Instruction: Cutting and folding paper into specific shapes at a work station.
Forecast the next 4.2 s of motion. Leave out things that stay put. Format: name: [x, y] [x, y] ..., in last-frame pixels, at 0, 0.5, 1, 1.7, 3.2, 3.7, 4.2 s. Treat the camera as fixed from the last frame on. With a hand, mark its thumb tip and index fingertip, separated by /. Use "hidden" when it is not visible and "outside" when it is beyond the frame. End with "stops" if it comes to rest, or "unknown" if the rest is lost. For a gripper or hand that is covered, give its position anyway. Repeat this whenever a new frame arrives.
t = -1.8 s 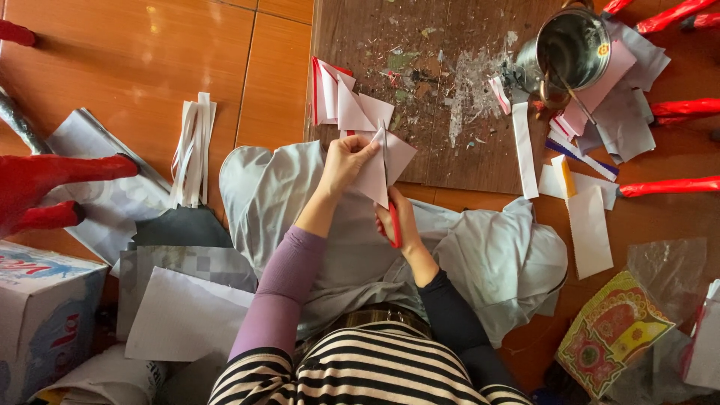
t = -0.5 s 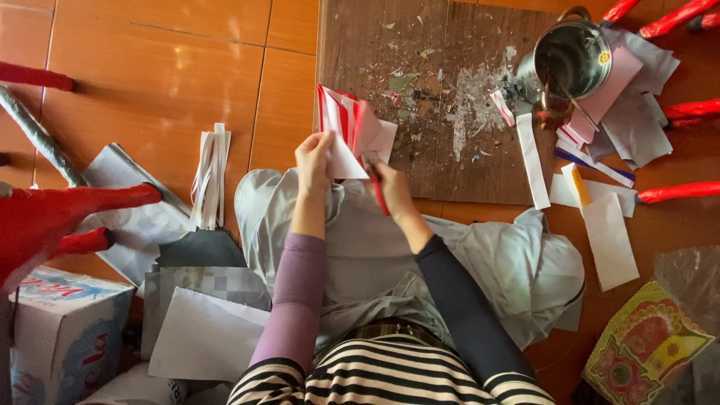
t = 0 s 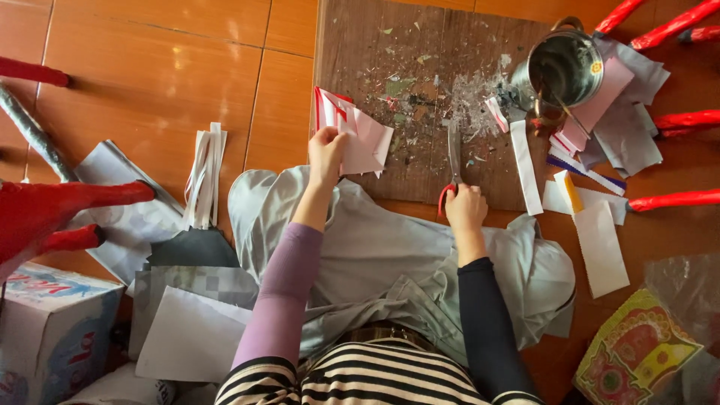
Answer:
red-handled scissors: [453, 169] [461, 188] stops
bunch of red and white paper triangles: [347, 121] [347, 121] [357, 124] [347, 105] [190, 49] [157, 26] [157, 26]
folded pale pink paper piece: [357, 152] [374, 168] hidden hidden hidden hidden hidden
left hand: [345, 135]/[347, 134] [370, 149]/[369, 145] [351, 111]/[313, 99] [354, 119]/[330, 111] [183, 57]/[172, 54] [197, 90]/[186, 91] [245, 194]/[242, 215]
right hand: [443, 189]/[455, 180] [372, 177]/[376, 159] [365, 146]/[389, 125] [351, 151]/[356, 120] [374, 171]/[378, 150] [373, 177]/[379, 155] [371, 169]/[378, 147]

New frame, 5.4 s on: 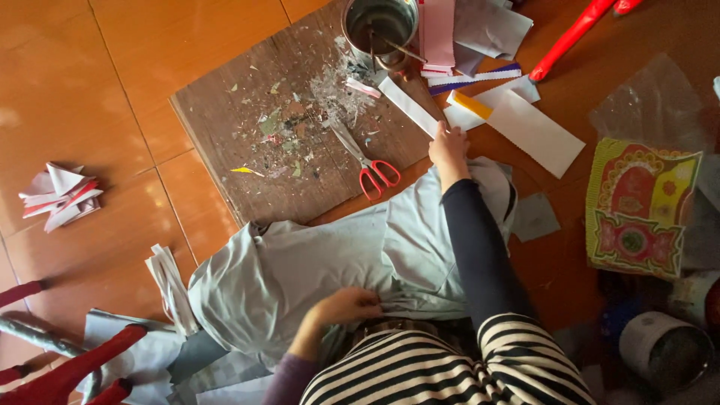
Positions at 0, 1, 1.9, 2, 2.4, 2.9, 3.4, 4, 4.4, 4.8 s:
pink and red zigzag-edged paper strips: [438, 32] [438, 32] [438, 32] [438, 32] [438, 32] [446, 17] [466, 8] [450, 14] [443, 18] [458, 19]
left hand: [375, 314]/[376, 305] [347, 228]/[340, 235] [345, 223]/[340, 234] [344, 222]/[339, 234] [350, 228]/[346, 239] [348, 232]/[344, 239] [345, 230]/[342, 241] [345, 227]/[340, 234] stops
right hand: [432, 144]/[442, 124] [451, 112]/[461, 110] [469, 107]/[471, 94] [461, 105]/[461, 93] [446, 70]/[449, 49] [449, 58]/[451, 57] [480, 47]/[486, 40] [443, 62]/[446, 63] [421, 70]/[432, 39] [468, 39]/[468, 37]

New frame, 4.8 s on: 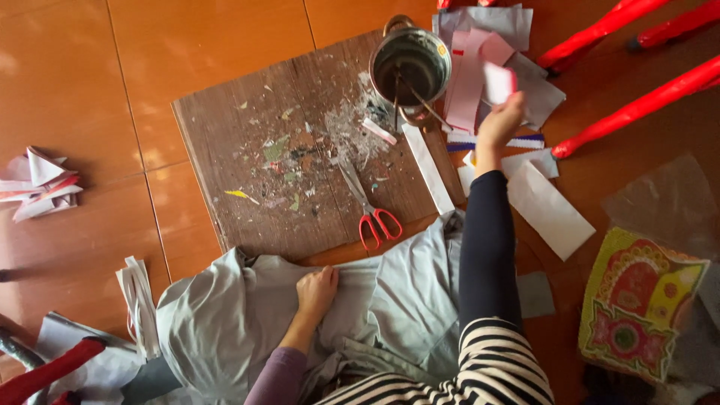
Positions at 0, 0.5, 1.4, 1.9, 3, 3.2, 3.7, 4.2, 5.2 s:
red-handled scissors: [368, 207] [368, 207] [368, 207] [368, 207] [389, 211] [391, 208] [349, 274] [316, 308] [325, 295]
pink and red zigzag-edged paper strips: [498, 77] [374, 214] [215, 349] [200, 326] [232, 295] [221, 286] [210, 307] [198, 318] [227, 319]
left hand: [336, 270]/[329, 276] [329, 257]/[344, 263] [273, 258]/[301, 242] [249, 258]/[266, 238] [258, 253]/[258, 237] [261, 250]/[256, 236] [263, 261]/[244, 234] [263, 267]/[250, 235] [288, 265]/[288, 242]
right hand: [506, 101]/[506, 99] [407, 226]/[396, 223] [323, 293]/[323, 274] [329, 282]/[327, 276] [398, 240]/[401, 217] [402, 243]/[403, 210] [348, 304]/[347, 278] [322, 343]/[322, 315] [344, 303]/[316, 305]

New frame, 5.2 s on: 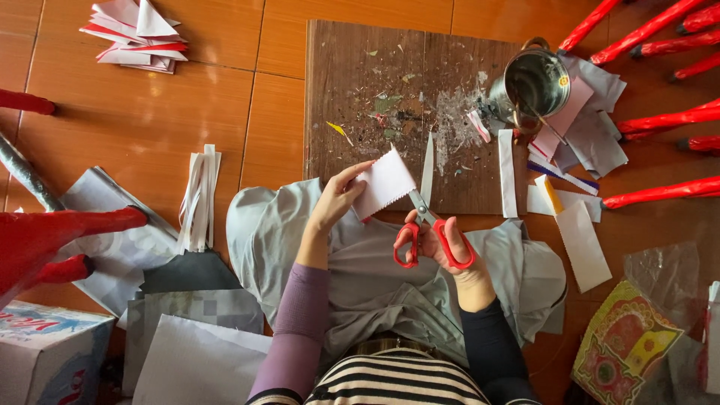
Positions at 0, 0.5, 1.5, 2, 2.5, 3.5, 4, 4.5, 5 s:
red-handled scissors: [425, 211] [421, 208] [444, 181] stops
pink and red zigzag-edged paper strips: [382, 183] [384, 187] [378, 167] [392, 182] [409, 167] [392, 169] [390, 150] [397, 168] [432, 153]
pink and red zigzag-edged paper strips: hidden hidden hidden hidden [356, 169] [328, 175] [347, 175] [326, 171] [360, 159]
left hand: [365, 184]/[372, 164] [365, 184]/[376, 168] [368, 177]/[368, 164] [376, 187]/[386, 183] [367, 173]/[372, 173] [336, 172]/[335, 164] [343, 168]/[348, 166] [324, 162]/[327, 156] [351, 162]/[363, 157]
right hand: [457, 219]/[405, 220] [440, 222]/[409, 224] [385, 196]/[389, 186] [396, 190]/[403, 182] [417, 176]/[418, 173] [400, 171]/[408, 168] [370, 183]/[370, 188] [408, 173]/[410, 173] [401, 186]/[398, 181]

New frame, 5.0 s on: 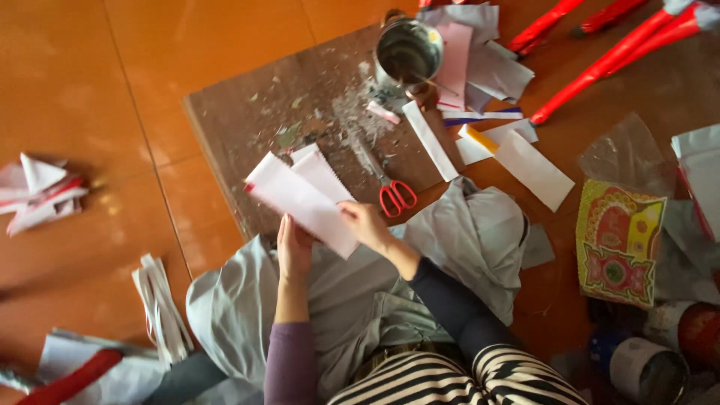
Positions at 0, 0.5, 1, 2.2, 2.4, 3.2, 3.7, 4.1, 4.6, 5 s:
pink and red zigzag-edged paper strips: [321, 174] [321, 174] [321, 174] [316, 202] [304, 223] [274, 246] [266, 247] [252, 245] [249, 270] [268, 246]
pink and red zigzag-edged paper strips: [304, 204] [511, 30] [454, 57] stops
left hand: [287, 217]/[297, 206] [303, 216]/[310, 207] [307, 214]/[313, 209] [312, 200]/[322, 195] [297, 205]/[318, 195] [323, 226]/[330, 203] [298, 213]/[324, 198] [289, 211]/[325, 204] [290, 215]/[315, 197] [306, 215]/[326, 200]
right hand: [342, 212]/[338, 209] [524, 63]/[523, 55] [431, 136]/[430, 137] [342, 224]/[342, 206] [343, 250]/[336, 230] [321, 183]/[326, 182] [322, 178]/[319, 171] [321, 188]/[315, 188] [329, 217]/[321, 219] [319, 195]/[309, 189]

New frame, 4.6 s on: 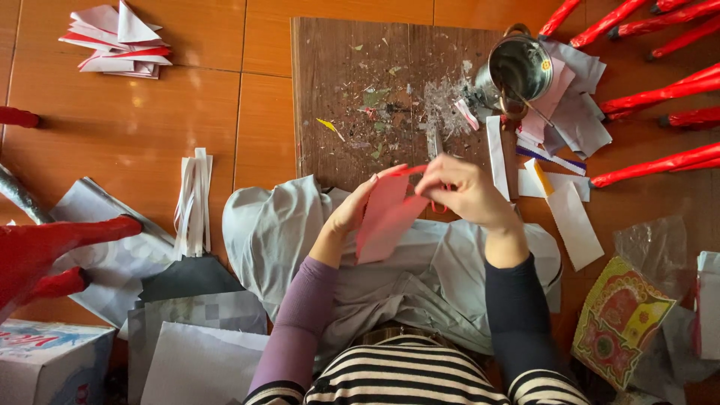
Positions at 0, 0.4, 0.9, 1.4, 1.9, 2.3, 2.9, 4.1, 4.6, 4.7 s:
pink and red zigzag-edged paper strips: [389, 214] [397, 198] [397, 196] [398, 196] [400, 196] [411, 182] [426, 173] [414, 174] [427, 193] [431, 194]
left hand: [376, 175]/[403, 168] [385, 182]/[405, 176] [387, 183]/[410, 178] [400, 195]/[409, 183] [399, 196]/[410, 184] [393, 202]/[401, 180] [363, 187]/[372, 154] [358, 176]/[363, 170] [355, 198]/[358, 201] [357, 201]/[358, 205]
right hand: [427, 194]/[421, 194] [423, 170]/[417, 160] [431, 162]/[430, 156] [430, 157]/[426, 153] [431, 154]/[427, 140] [458, 160]/[450, 159] [491, 172]/[485, 175] [477, 181]/[471, 187] [499, 181]/[497, 179] [503, 179]/[500, 177]

